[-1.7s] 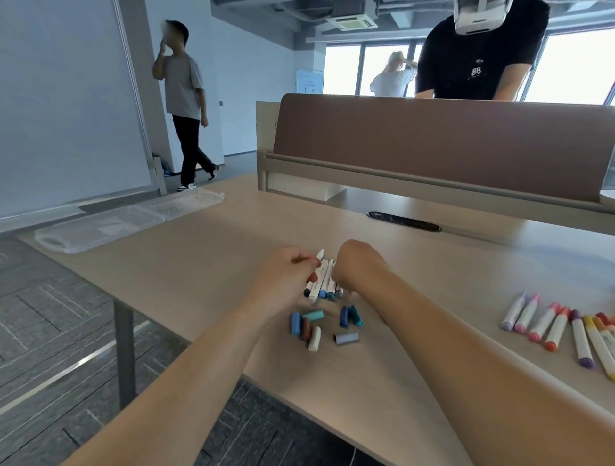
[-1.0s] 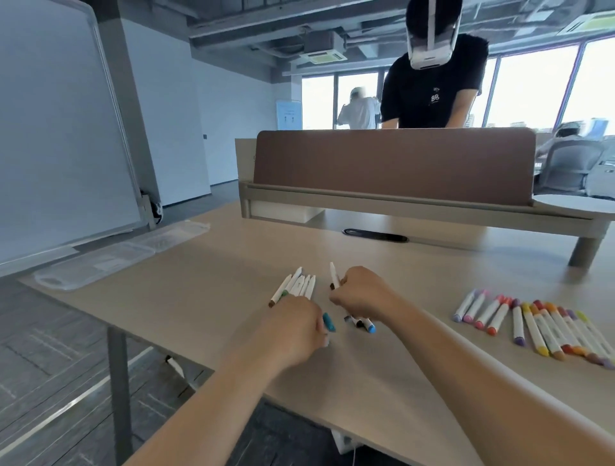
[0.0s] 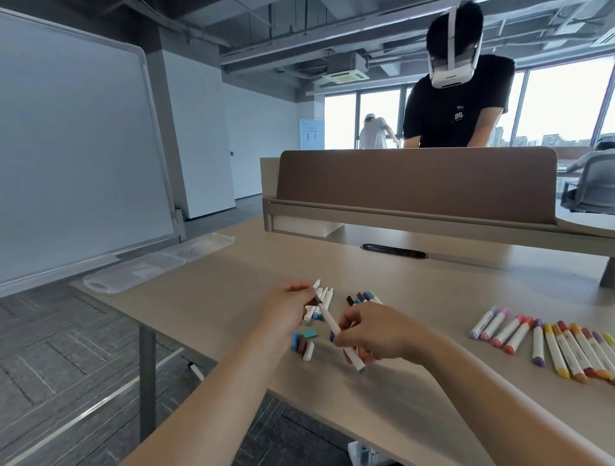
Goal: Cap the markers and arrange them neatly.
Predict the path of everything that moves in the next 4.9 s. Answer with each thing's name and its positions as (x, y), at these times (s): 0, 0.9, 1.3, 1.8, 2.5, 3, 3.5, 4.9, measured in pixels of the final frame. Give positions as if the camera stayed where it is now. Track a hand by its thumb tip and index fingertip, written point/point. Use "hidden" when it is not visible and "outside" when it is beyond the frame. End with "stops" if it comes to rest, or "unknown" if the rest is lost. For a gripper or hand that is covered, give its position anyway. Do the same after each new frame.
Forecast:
grey-ended marker: (340, 336) (348, 313) (359, 326) (359, 326) (359, 326) hidden hidden hidden
grey marker cap: (315, 300) (343, 304) hidden hidden hidden hidden hidden hidden
teal-ended marker: (327, 300) (327, 300) (327, 300) (320, 295) (368, 298) (351, 341) (340, 338) hidden
dark teal marker cap: (344, 333) (344, 333) (344, 333) (344, 333) (345, 318) (319, 300) (316, 304) (340, 303)
left hand: (311, 292)/(314, 290) (302, 293)/(310, 293) (303, 291)/(313, 292) (306, 303)/(310, 306) (350, 321)/(352, 330) (310, 291)/(323, 301) (304, 292)/(318, 301) (292, 291)/(303, 296)
right hand: (336, 339)/(338, 339) (359, 315)/(358, 314) (339, 300)/(337, 300) (331, 302)/(329, 308) (373, 316)/(380, 318) (346, 341)/(349, 341) (333, 341)/(334, 341) (354, 311)/(349, 311)

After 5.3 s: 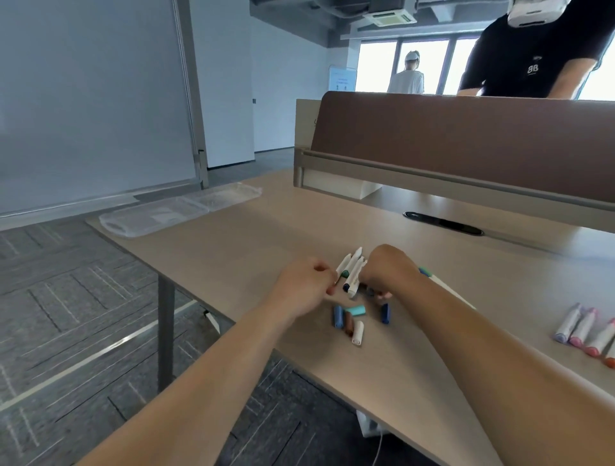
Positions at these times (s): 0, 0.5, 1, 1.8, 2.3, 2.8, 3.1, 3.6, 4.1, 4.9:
light-blue-ended marker: (363, 271) (374, 261) (396, 285) (415, 324) (415, 308) (404, 294) (402, 295) (410, 305) (418, 315) (418, 315)
light blue marker cap: (337, 316) (337, 323) (334, 299) (359, 283) (379, 286) (389, 272) (392, 282) hidden hidden (401, 287)
all-white marker: (356, 280) (356, 280) (356, 280) (356, 280) (356, 280) (356, 280) (356, 280) (359, 288) (378, 257) (413, 293)
left hand: (331, 272)/(337, 284) (339, 309)/(339, 306) (333, 307)/(341, 297) (351, 282)/(366, 280) (374, 274)/(381, 282) (350, 269)/(359, 277) (347, 273)/(355, 283) (336, 273)/(341, 283) (358, 295)/(354, 293) (359, 326)/(349, 323)
right hand: (371, 279)/(371, 281) (379, 280)/(378, 287) (393, 306)/(401, 304) (406, 331)/(404, 328) (413, 306)/(407, 317) (412, 301)/(417, 305) (422, 305)/(413, 307) (360, 288)/(367, 285) (373, 274)/(388, 280) (417, 310)/(416, 309)

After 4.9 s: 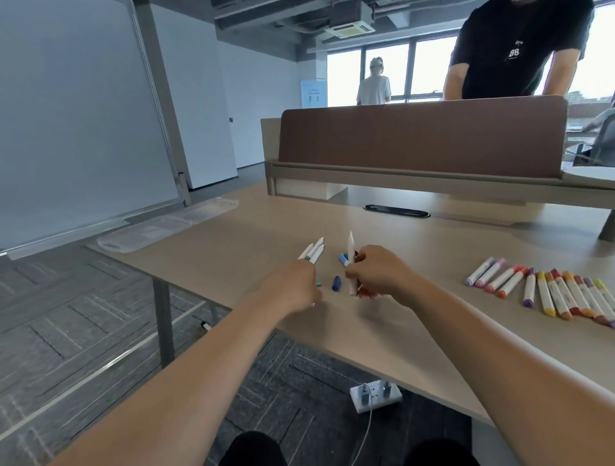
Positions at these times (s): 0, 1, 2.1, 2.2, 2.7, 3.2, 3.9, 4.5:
all-white marker: (352, 262) (345, 266) (333, 285) (335, 284) (342, 262) (346, 268) (351, 277) (351, 277)
white marker cap: hidden (325, 297) (306, 264) (309, 265) (327, 247) hidden hidden hidden
navy-ended marker: (316, 255) (316, 255) (316, 255) (316, 255) (316, 255) (316, 255) (331, 244) (362, 243)
navy marker cap: (336, 283) (336, 283) (336, 283) (336, 283) (336, 283) (336, 283) (336, 283) (334, 262)
left hand: (312, 292)/(306, 292) (321, 293)/(311, 299) (301, 261)/(310, 260) (303, 260)/(311, 261) (296, 251)/(307, 237) (286, 251)/(298, 247) (306, 262)/(307, 267) (329, 263)/(329, 271)
right hand: (352, 273)/(354, 274) (345, 276)/(348, 278) (329, 286)/(329, 287) (329, 282)/(327, 287) (347, 268)/(353, 274) (334, 262)/(334, 260) (331, 253)/(329, 257) (367, 263)/(366, 261)

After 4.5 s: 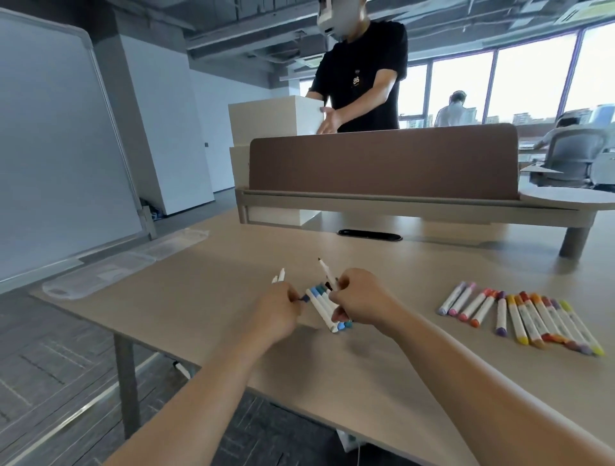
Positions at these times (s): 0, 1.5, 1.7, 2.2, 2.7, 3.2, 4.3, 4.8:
navy-ended marker: (331, 278) (312, 308) (315, 312) (319, 320) (319, 320) (319, 320) (319, 320) hidden
navy marker cap: (304, 299) (288, 281) (293, 289) hidden hidden hidden hidden hidden
green-ended marker: (282, 276) (282, 276) (282, 276) (282, 276) (289, 273) (298, 270) (298, 306) (290, 307)
left hand: (298, 301)/(299, 309) (273, 283)/(280, 274) (267, 283)/(278, 281) (253, 280)/(263, 280) (262, 291)/(266, 293) (281, 314)/(278, 319) (280, 296)/(283, 302) (273, 295)/(278, 299)
right hand: (337, 299)/(336, 297) (302, 297)/(310, 304) (304, 295)/(316, 304) (290, 285)/(289, 288) (277, 283)/(281, 283) (300, 293)/(307, 289) (309, 312)/(307, 315) (293, 312)/(296, 310)

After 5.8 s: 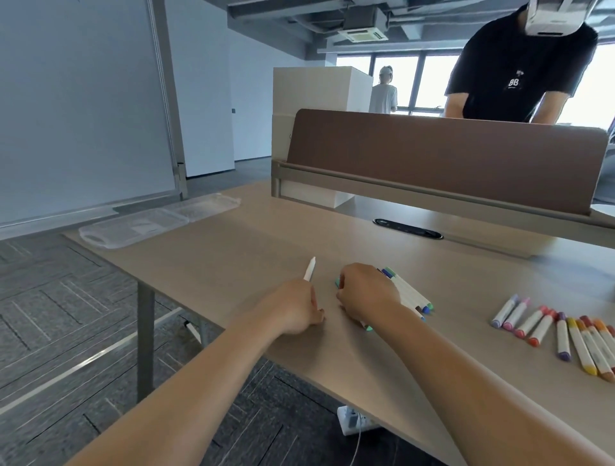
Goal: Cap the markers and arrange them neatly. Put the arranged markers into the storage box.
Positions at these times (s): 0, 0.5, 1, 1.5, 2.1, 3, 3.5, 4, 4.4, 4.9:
brown-ended marker: (309, 271) (299, 278) (311, 276) (335, 295) (336, 306) (344, 301) (349, 307) (354, 313) stops
brown marker cap: (320, 315) (280, 278) (279, 275) (304, 271) (307, 287) (331, 283) (335, 287) (339, 290) stops
left hand: (323, 311)/(308, 315) (283, 277)/(280, 280) (278, 276)/(286, 274) (298, 273)/(309, 271) (299, 286)/(312, 288) (310, 291)/(317, 281) (293, 286)/(299, 284) (182, 252)/(188, 249) (151, 218)/(153, 217) (164, 230)/(167, 227)
right hand: (352, 290)/(346, 292) (303, 273)/(310, 276) (317, 293)/(318, 291) (347, 314)/(343, 306) (345, 311)/(342, 317) (368, 308)/(361, 304) (343, 298)/(342, 304) (219, 265)/(228, 276) (188, 231)/(185, 235) (203, 226)/(198, 224)

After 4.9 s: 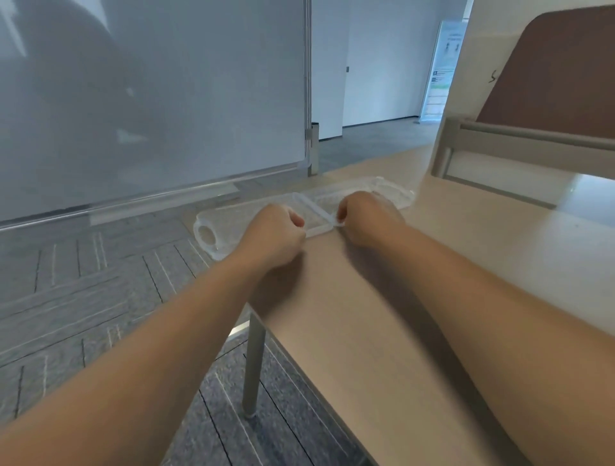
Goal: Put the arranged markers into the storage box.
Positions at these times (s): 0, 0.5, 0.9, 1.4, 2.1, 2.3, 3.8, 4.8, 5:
clear plastic storage box: (312, 213) (353, 255) outside hidden hidden hidden hidden hidden hidden
left hand: (300, 230)/(303, 222) (323, 286)/(313, 287) outside unknown
right hand: (352, 223)/(343, 219) (416, 283)/(427, 292) outside unknown

